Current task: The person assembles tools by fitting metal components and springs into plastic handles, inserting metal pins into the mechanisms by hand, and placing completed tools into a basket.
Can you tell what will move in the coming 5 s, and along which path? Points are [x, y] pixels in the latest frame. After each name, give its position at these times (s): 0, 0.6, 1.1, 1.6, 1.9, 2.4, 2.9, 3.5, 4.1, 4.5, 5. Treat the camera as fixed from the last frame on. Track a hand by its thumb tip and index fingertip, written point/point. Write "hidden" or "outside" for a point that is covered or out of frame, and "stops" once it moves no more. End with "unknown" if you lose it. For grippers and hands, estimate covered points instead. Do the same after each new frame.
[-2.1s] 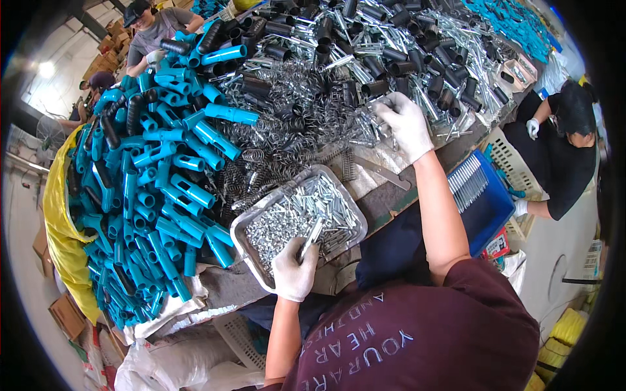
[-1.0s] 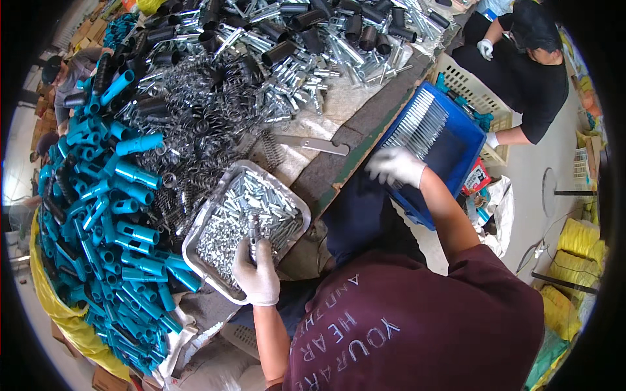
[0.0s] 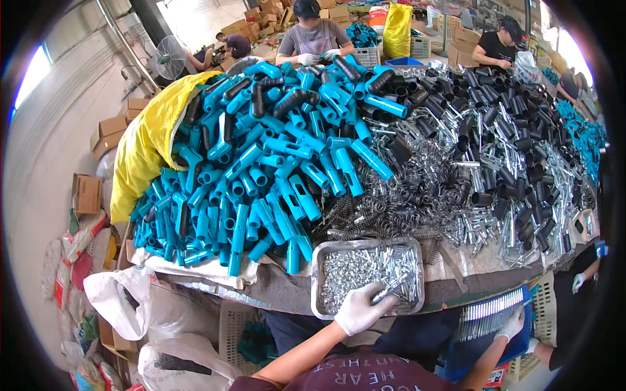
slotted steel tube: [387, 290] [370, 290] [364, 298] [368, 299] [371, 299] [378, 294] [377, 288] [376, 284] [374, 280] [367, 290] [372, 299]
thin steel firing rod: hidden [394, 286] [426, 273] [399, 286] [407, 280] [403, 281] [395, 279] hidden hidden [386, 279] hidden
teal slotted plastic sleeve: hidden [281, 219] [281, 219] [281, 219] [281, 219] [281, 219] [281, 219] [281, 219] [326, 228] [425, 265] [413, 278]
left hand: [393, 300]/[384, 291] [373, 304]/[368, 300] [354, 303]/[355, 307] [363, 305]/[360, 301] [362, 306]/[360, 303] [365, 303]/[366, 308] [366, 299]/[367, 303] [370, 289]/[367, 283] [367, 288]/[367, 290] [360, 298]/[357, 304] [355, 309]/[354, 309]
right hand: [520, 305]/[520, 303] [400, 282]/[392, 279] [458, 261]/[453, 256] [421, 273]/[415, 271] [423, 273]/[416, 269] [406, 278]/[399, 276] [404, 274]/[391, 270] [308, 258]/[311, 233] [320, 225]/[331, 216] [441, 252]/[442, 244] [427, 266]/[427, 262]

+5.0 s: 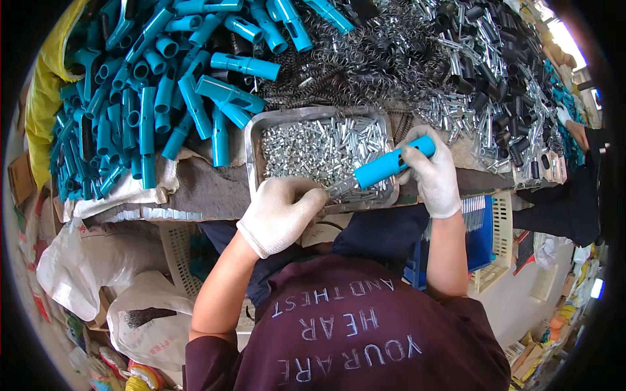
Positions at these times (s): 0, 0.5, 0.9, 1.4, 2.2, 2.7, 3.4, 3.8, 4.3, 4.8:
slotted steel tube: [337, 190] hidden hidden hidden hidden [379, 196] [361, 224] [363, 224] [374, 222] [379, 225]
teal slotted plastic sleeve: [394, 162] [352, 191] [315, 170] [322, 156] [339, 156] [402, 144] [349, 166] [349, 166] [372, 160] [363, 162]
left hand: [316, 206]/[315, 205] [333, 204]/[337, 203] [312, 190]/[313, 174] [318, 180]/[313, 163] [325, 188]/[325, 168] [330, 162]/[321, 158] [349, 172]/[334, 174] [356, 160]/[347, 154] [317, 161]/[314, 158] [337, 162]/[331, 155]
right hand: [407, 147]/[406, 143] [358, 183]/[351, 183] [347, 154]/[347, 146] [342, 167]/[340, 157] [338, 163]/[324, 155] [418, 141]/[393, 136] [361, 168]/[343, 151] [358, 170]/[343, 148] [383, 153]/[358, 152] [380, 153]/[350, 163]

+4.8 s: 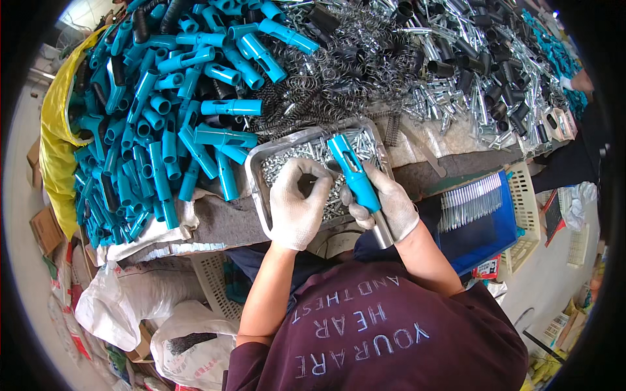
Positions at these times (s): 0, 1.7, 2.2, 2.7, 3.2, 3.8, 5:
slotted steel tube: [381, 229] [449, 121] [413, 212] [420, 206] [425, 201] [427, 204] hidden
teal slotted plastic sleeve: [354, 173] [472, 83] [407, 156] [386, 220] [426, 154] [420, 158] [409, 174]
black plastic collar: hidden hidden [374, 157] [361, 200] [428, 136] [419, 140] [407, 158]
dark coil spring: hidden hidden hidden hidden [389, 125] [398, 112] hidden
left hand: [329, 179]/[322, 174] [373, 192]/[379, 207] [358, 173]/[357, 158] [370, 181]/[361, 181] [393, 137]/[376, 133] [383, 111]/[378, 101] [122, 86]/[96, 88]
right hand: [370, 161]/[344, 177] [468, 83]/[453, 82] [423, 157]/[400, 157] [386, 216]/[371, 225] [432, 141]/[416, 153] [424, 144]/[414, 160] [409, 160]/[401, 169]

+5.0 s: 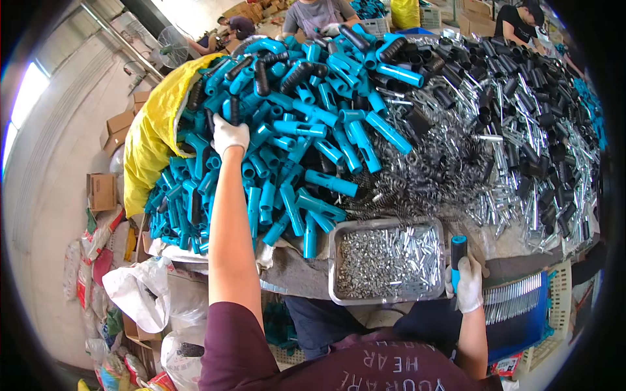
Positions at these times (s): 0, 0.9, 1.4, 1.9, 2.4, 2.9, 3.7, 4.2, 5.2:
teal slotted plastic sleeve: [457, 268] [430, 279] [424, 281] hidden hidden hidden [401, 317] [428, 295] [436, 312]
black plastic collar: [459, 253] [425, 274] [418, 276] [414, 273] [396, 273] [389, 268] [393, 303] [423, 273] [434, 293]
teal and black pistol-grip handle: [213, 125] [405, 202] [393, 209] [409, 217] [395, 218] [375, 209] [375, 240] [395, 236] [424, 242]
left hand: [233, 122]/[208, 113] [408, 200]/[398, 174] [399, 202]/[387, 178] [412, 220]/[399, 190] [393, 219]/[384, 202] [382, 216]/[371, 208] [331, 207]/[395, 212] [376, 206]/[399, 207] [403, 184]/[421, 188]
right hand: [460, 256]/[452, 262] [422, 286]/[431, 270] [414, 290]/[424, 273] [410, 284]/[415, 282] [397, 285]/[401, 280] [389, 279]/[388, 276] [416, 303]/[377, 313] [422, 287]/[406, 290] [448, 291]/[430, 318]

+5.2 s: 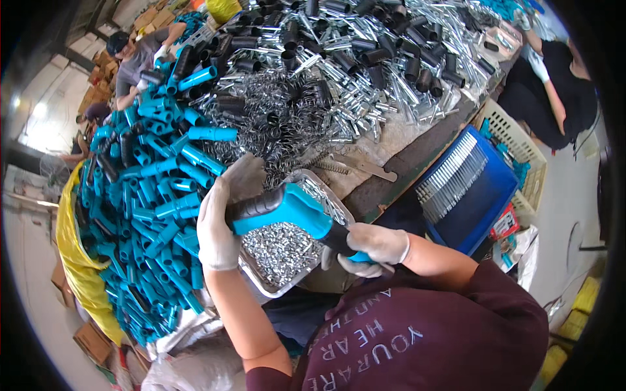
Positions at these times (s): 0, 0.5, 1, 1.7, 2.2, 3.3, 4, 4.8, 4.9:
slotted steel tube: hidden hidden [357, 183] [342, 215] [327, 245] [331, 234] [339, 244] hidden hidden
teal slotted plastic sleeve: [356, 253] [377, 216] [395, 177] [380, 200] [369, 226] [363, 215] [368, 212] [349, 251] hidden
black plastic collar: [339, 239] [367, 201] [423, 174] [408, 188] [402, 208] [387, 200] [388, 186] [360, 245] hidden
teal and black pistol-grip handle: [284, 207] [318, 147] [477, 162] [455, 169] [460, 180] [421, 162] [408, 131] [386, 237] [362, 247]
threaded steel nozzle: hidden hidden [352, 112] [308, 231] [295, 260] [298, 254] [325, 260] hidden hidden
left hand: [220, 179]/[251, 164] [249, 107]/[269, 108] [350, 123]/[346, 118] [294, 236]/[296, 232] [300, 261]/[303, 261] [305, 257]/[298, 230] [345, 272]/[325, 226] [333, 262]/[328, 251] [318, 260]/[312, 249]
right hand: [349, 229]/[359, 260] [364, 238]/[357, 234] [378, 175]/[362, 168] [348, 222]/[339, 203] [334, 254]/[327, 235] [336, 235]/[328, 218] [345, 241]/[340, 233] [385, 250]/[386, 241] [367, 258]/[371, 248]

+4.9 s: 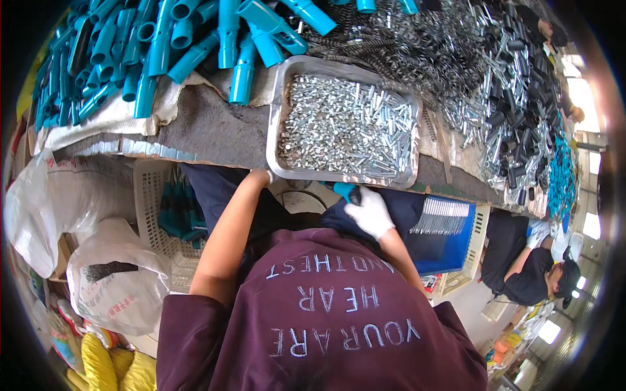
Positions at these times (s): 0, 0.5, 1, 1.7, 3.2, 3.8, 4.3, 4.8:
teal and black pistol-grip handle: [347, 192] [323, 193] hidden hidden [120, 229] hidden hidden hidden
slotted steel tube: hidden hidden hidden hidden hidden [484, 85] [503, 107] [266, 112]
left hand: [295, 163]/[294, 148] [265, 141]/[269, 135] [297, 179]/[296, 159] [347, 210]/[350, 185] [115, 225]/[119, 219] [245, 162]/[248, 154] [308, 156]/[315, 147] [275, 122]/[272, 112]
right hand: [349, 207]/[355, 201] [322, 201]/[327, 189] [312, 189]/[313, 179] [299, 209]/[299, 203] [335, 192]/[325, 198] [487, 93]/[494, 100] [501, 112]/[500, 113] [485, 114]/[480, 103]

